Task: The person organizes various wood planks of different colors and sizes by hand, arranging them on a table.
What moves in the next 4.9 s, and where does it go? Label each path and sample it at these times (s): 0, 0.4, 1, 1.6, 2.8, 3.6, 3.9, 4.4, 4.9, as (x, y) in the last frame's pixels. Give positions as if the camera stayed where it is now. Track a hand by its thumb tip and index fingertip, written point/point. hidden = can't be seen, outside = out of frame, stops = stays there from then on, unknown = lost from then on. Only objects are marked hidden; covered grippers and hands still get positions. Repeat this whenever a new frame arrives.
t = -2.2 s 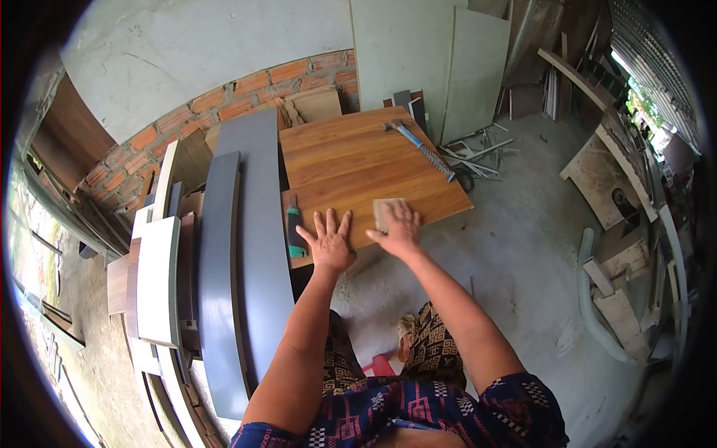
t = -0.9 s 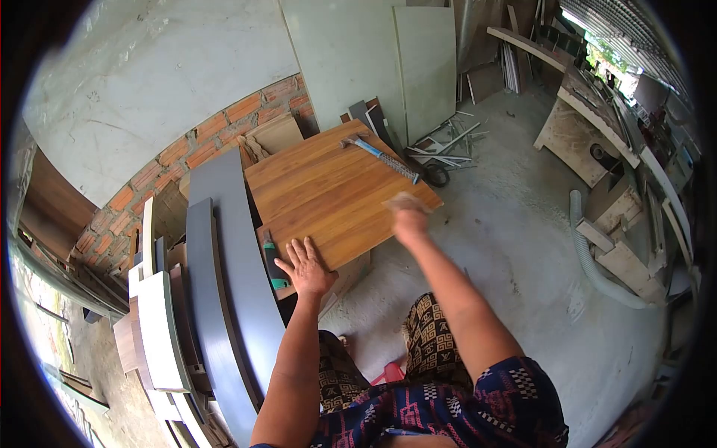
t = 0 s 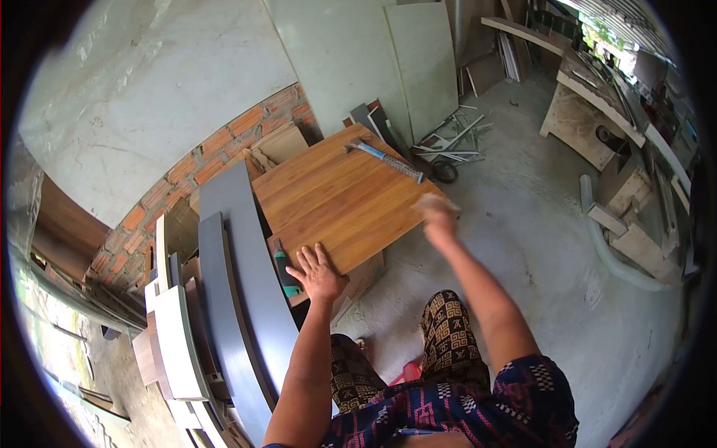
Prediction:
small tan sanding pad: (435, 206) (326, 226) (441, 199) (476, 281) (450, 300) (435, 299) (430, 295) (385, 209) (377, 219)
green and black utility knife: (285, 271) (285, 271) (285, 271) (281, 273) (381, 204) (399, 200) stops
left hand: (345, 279)/(314, 245) (345, 276)/(314, 244) (342, 277)/(314, 244) (312, 262)/(291, 245) (390, 205)/(370, 195) (370, 357)/(362, 323) (353, 402)/(334, 376) (245, 404)/(227, 392) (197, 397)/(207, 391)
right hand: (428, 212)/(424, 201) (330, 232)/(323, 225) (439, 211)/(435, 198) (485, 280)/(483, 278) (461, 291)/(463, 291) (439, 291)/(444, 289) (437, 286)/(439, 287) (399, 208)/(402, 204) (424, 329)/(419, 319)

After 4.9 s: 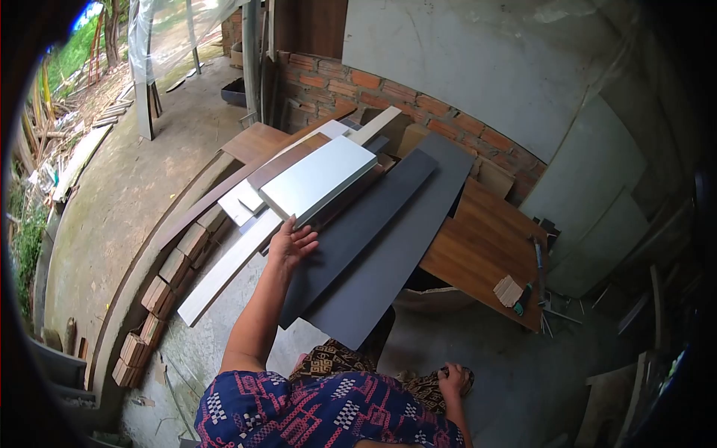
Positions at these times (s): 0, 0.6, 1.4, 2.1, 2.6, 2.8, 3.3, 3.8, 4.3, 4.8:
stack of short white boards: (318, 179) (322, 194) (360, 212) (464, 243) (462, 231) stops
short brown wood plank: (287, 160) (287, 160) (287, 160) (287, 160) (287, 160) (287, 160) (287, 160) (297, 155) (424, 216) (420, 218)
left hand: (293, 216)/(297, 222) (317, 233)/(322, 237) (342, 245)/(346, 243) (466, 266)/(468, 285) (476, 258)/(465, 273) (477, 257)/(469, 260) (292, 176)/(277, 154) (288, 178)/(268, 170) (414, 231)/(393, 217) (399, 213)/(387, 192)
right hand: (442, 374)/(449, 365) (444, 374)/(449, 367) (456, 376)/(474, 371) stops

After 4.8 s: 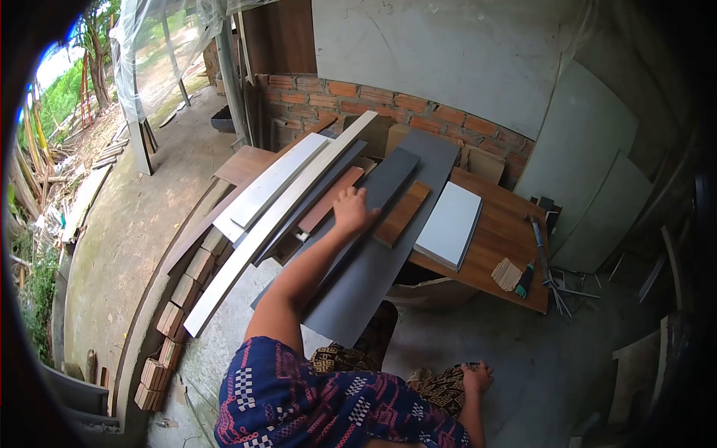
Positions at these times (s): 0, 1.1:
long cream wood strip: (274, 213) (327, 208)
left hand: (376, 211)/(363, 192) (319, 230)/(298, 235)

